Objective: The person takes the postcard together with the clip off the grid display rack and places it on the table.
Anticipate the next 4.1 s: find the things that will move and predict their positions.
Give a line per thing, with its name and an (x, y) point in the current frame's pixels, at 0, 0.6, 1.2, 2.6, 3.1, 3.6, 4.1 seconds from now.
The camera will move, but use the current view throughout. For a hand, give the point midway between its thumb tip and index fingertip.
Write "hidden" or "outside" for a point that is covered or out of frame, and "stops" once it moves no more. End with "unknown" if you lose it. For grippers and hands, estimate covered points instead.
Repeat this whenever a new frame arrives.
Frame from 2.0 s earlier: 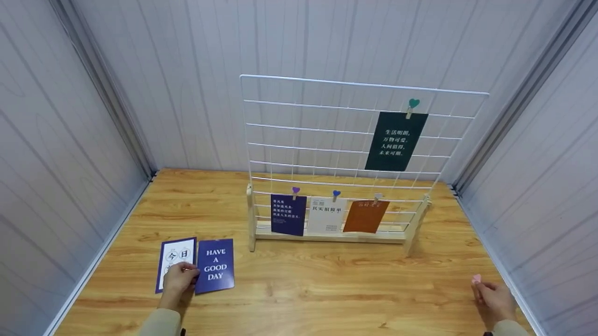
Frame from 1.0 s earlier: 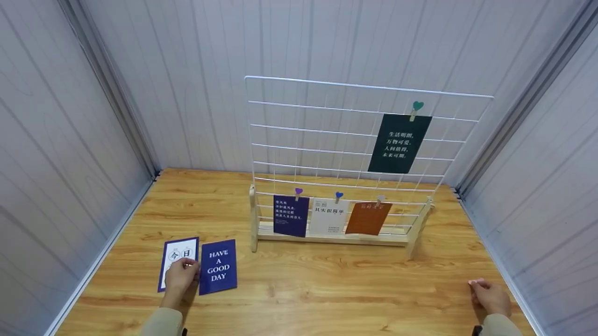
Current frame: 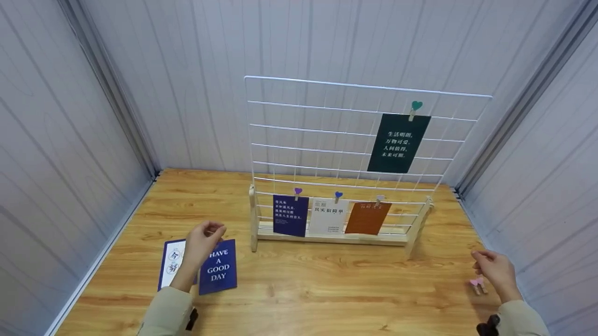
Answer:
left hand: (221, 226) (239, 219) (260, 214) (307, 195) (325, 188) (341, 180) (350, 171)
right hand: (471, 249) (465, 236) (455, 228) (438, 195) (434, 177) (428, 163) (424, 147)

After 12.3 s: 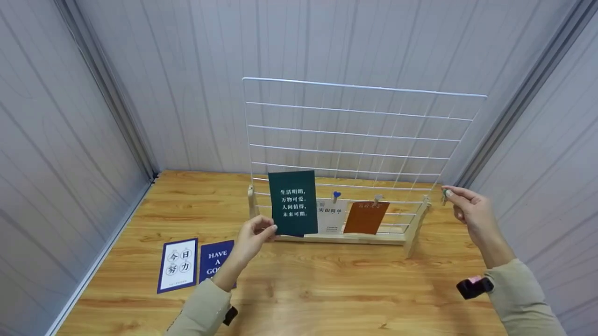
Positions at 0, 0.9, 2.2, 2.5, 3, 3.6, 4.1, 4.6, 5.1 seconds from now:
dark green postcard: (293, 203) (276, 223) (262, 259) (260, 265) (258, 272) (256, 278) stops
green heart clip: (445, 194) (443, 220) (454, 259) (457, 267) (461, 277) hidden hidden (460, 282) (462, 284)
left hand: (272, 224) (256, 245) (243, 281) (241, 286) (239, 292) (236, 295) (235, 292) (238, 273) (244, 257)
right hand: (441, 189) (439, 214) (450, 253) (453, 261) (457, 275) (458, 277) (457, 277) (460, 275) (454, 261)

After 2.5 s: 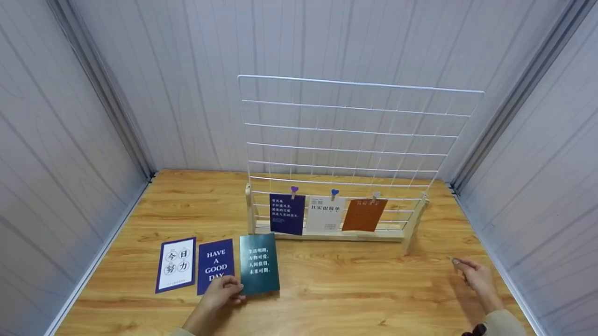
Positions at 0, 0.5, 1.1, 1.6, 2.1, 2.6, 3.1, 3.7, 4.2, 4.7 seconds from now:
dark green postcard: (259, 264) (256, 271) (255, 277) stops
green heart clip: (455, 263) (458, 273) hidden hidden (458, 278) stops
left hand: (240, 285) (237, 291) (235, 293) (233, 291) (237, 272) (243, 256) (254, 248) (260, 245) (266, 240) (269, 235)
right hand: (451, 257) (455, 271) (456, 273) (455, 273) (458, 271) (452, 257) (445, 246) (424, 240) (402, 239) (379, 238)

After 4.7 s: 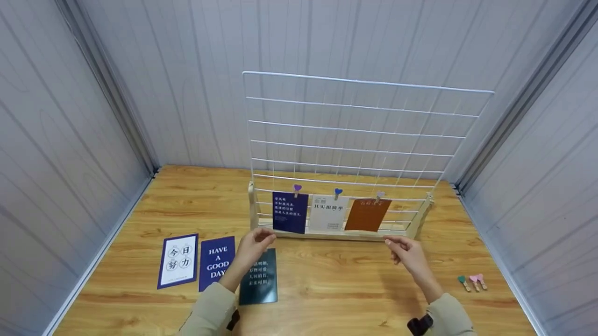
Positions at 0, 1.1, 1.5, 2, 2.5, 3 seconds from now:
left hand: (272, 233) (271, 227) (270, 224) (268, 211) (269, 206) (271, 202)
right hand: (382, 238) (339, 228) (330, 222) (319, 210) (309, 199) (303, 190)

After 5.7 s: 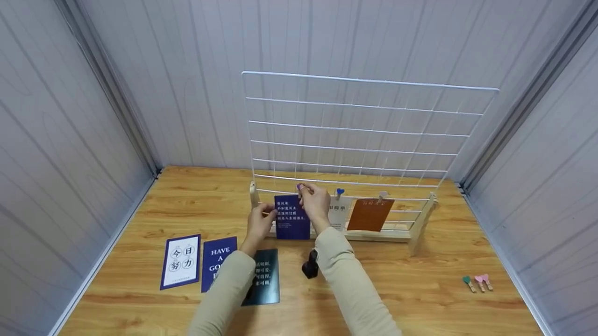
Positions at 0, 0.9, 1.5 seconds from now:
purple heart clip: (301, 189) (304, 190) (309, 201)
right hand: (297, 183) (299, 184) (305, 195)

